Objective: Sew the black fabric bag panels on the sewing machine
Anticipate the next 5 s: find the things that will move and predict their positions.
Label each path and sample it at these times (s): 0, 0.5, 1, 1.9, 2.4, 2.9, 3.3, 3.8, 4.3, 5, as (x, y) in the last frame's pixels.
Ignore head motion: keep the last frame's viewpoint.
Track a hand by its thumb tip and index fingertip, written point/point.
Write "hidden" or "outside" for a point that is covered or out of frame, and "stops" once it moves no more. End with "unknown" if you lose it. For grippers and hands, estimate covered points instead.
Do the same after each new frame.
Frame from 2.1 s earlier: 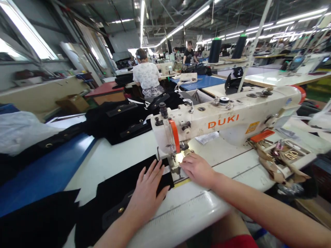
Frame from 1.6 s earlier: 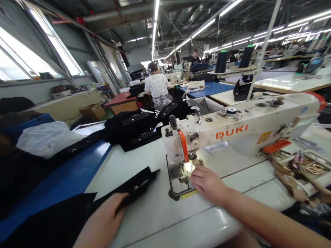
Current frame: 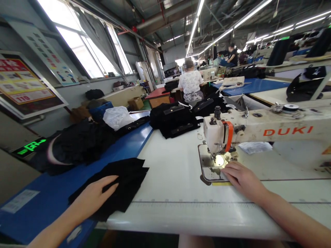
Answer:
black fabric bag panel: (109, 189) (115, 155) (181, 170) (184, 169) (180, 172) stops
white satin label: hidden hidden hidden (251, 145) (206, 176) (200, 168) (208, 164) (200, 162) stops
left hand: (116, 183)/(118, 179) (112, 157)/(111, 156) (198, 179)/(201, 166) (207, 178)/(207, 164) (210, 174)/(207, 172) (202, 166)/(203, 162) (212, 168)/(215, 168) (211, 165)/(213, 167) (212, 167)/(216, 168) (209, 168)/(215, 167)
right hand: (226, 172)/(220, 174) (225, 172)/(220, 174) (225, 168)/(222, 171) (260, 149)/(257, 151) (216, 175)/(212, 175) (210, 165)/(212, 165) (211, 162)/(211, 161) (219, 180)/(215, 178) (220, 180)/(215, 178) (218, 169)/(218, 169)

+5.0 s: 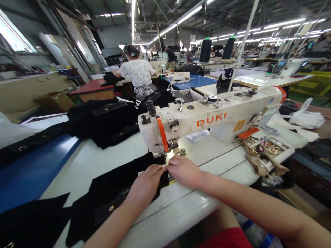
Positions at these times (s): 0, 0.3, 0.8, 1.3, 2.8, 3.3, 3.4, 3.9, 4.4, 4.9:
black fabric bag panel: (116, 198) (116, 196) (122, 189) (121, 191) (90, 204) (105, 165) (108, 159) (119, 133) stops
black fabric bag panel: (28, 226) (28, 226) (28, 226) (28, 226) (28, 226) (28, 226) (28, 226) outside outside (102, 208)
white satin label: (153, 169) (153, 168) (152, 164) (151, 165) (127, 184) (142, 121) stops
left hand: (158, 175)/(166, 171) (161, 177)/(166, 168) (163, 171)/(167, 163) (163, 171)/(167, 163) (98, 207)/(109, 193) unknown
right hand: (169, 172)/(169, 172) (169, 170)/(170, 171) (170, 164)/(171, 166) (170, 165)/(170, 166) (172, 171)/(170, 175) (172, 169)/(171, 174) (172, 169)/(171, 174) (173, 174)/(169, 178) (173, 174)/(169, 177) (176, 169)/(173, 173)

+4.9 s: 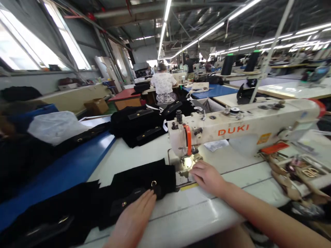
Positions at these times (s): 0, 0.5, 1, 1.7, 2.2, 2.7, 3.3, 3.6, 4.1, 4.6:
black fabric bag panel: (134, 193) (146, 184) (145, 185) (142, 188) (142, 188) (143, 185) stops
white satin label: hidden hidden (214, 144) (178, 183) (176, 173) (173, 168) stops
left hand: (140, 207)/(153, 195) (166, 201)/(169, 190) (168, 203)/(169, 189) (178, 181)/(177, 175) (170, 173)/(174, 166) (178, 172)/(181, 172) (177, 172)/(181, 173) (177, 173)/(182, 173) (176, 174)/(181, 174) (182, 179)/(185, 169)
right hand: (195, 172)/(192, 176) (219, 145)/(218, 146) (221, 144)/(218, 146) (182, 184)/(180, 184) (184, 171)/(183, 168) (185, 169)/(184, 166) (188, 186)/(185, 186) (189, 187)/(185, 185) (187, 174)/(187, 174) (188, 172)/(189, 173)

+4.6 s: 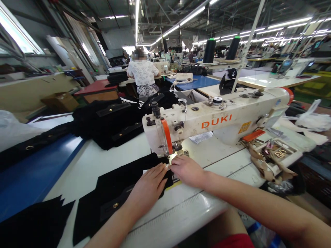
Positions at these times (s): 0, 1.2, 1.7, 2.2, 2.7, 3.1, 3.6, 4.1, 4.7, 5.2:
black fabric bag panel: (120, 196) (124, 192) (124, 190) (117, 198) (102, 205) (114, 126) (121, 130) stops
black fabric bag panel: (31, 225) (31, 225) (31, 225) (31, 225) (31, 225) (31, 225) (31, 225) outside (87, 206) (120, 195)
white satin label: (154, 169) (155, 164) (154, 162) (153, 169) (139, 182) (141, 119) stops
left hand: (165, 180)/(168, 168) (167, 173)/(169, 164) (166, 170)/(168, 161) (162, 178)/(165, 166) (113, 208)/(123, 195) (110, 124)/(104, 116) (98, 158)/(96, 150) outside (100, 222)/(112, 198) (143, 205)/(151, 186)
right hand: (172, 170)/(173, 171) (173, 166)/(172, 166) (173, 166)/(173, 167) (175, 168)/(174, 170) (175, 173)/(172, 177) (176, 173)/(171, 176) (176, 173)/(172, 176) (176, 174)/(172, 176) (177, 170)/(174, 173) (203, 139)/(203, 142)

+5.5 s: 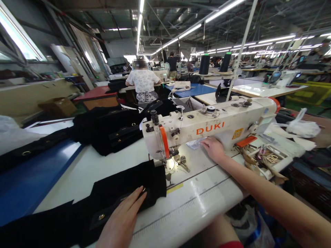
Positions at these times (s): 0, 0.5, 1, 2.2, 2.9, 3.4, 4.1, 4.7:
black fabric bag panel: (116, 201) (115, 201) (114, 201) (112, 202) (113, 202) (113, 202) (123, 193) (125, 189)
white satin label: (197, 143) (176, 178) (152, 184) (151, 175) (151, 175) (150, 176) (154, 170) (152, 167)
left hand: (132, 211)/(146, 194) (152, 204)/(150, 186) (149, 185)/(151, 180) (155, 180)/(162, 181) (156, 180)/(162, 179) (159, 186)/(164, 175) (163, 177)/(168, 169) (163, 173)/(166, 166)
right hand: (202, 143)/(201, 145) (180, 173)/(180, 177) (164, 178)/(161, 175) (168, 192)/(164, 191) (167, 184)/(164, 183) (167, 178)/(167, 178) (170, 171)/(171, 172) (171, 172)/(172, 173)

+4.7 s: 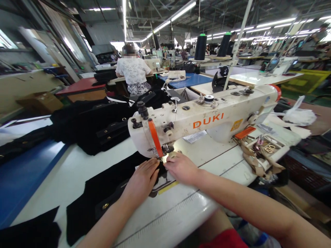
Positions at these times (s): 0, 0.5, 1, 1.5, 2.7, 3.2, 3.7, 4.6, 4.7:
black fabric bag panel: (114, 193) (98, 220) (56, 173) (97, 137) (97, 144) stops
black fabric bag panel: (26, 233) (26, 233) (26, 233) (26, 233) outside (86, 218) (111, 204) (105, 216) (105, 216)
white satin label: (146, 165) (148, 177) (39, 152) (123, 124) stops
white satin label: hidden hidden hidden hidden hidden hidden (192, 137) (146, 194) (145, 199)
left hand: (158, 171)/(161, 163) (149, 198)/(150, 177) (64, 161)/(66, 153) (122, 144)/(121, 138) outside (109, 221)/(126, 202) (146, 218)/(152, 192) (142, 198)/(148, 186) (141, 199)/(147, 187)
right hand: (167, 169)/(167, 170) (168, 171)/(167, 173) (169, 172)/(166, 175) (169, 170)/(167, 174) (170, 174)/(166, 178) (190, 150)/(186, 151) (196, 137)/(197, 141) (162, 181)/(157, 178) (158, 185)/(155, 180)

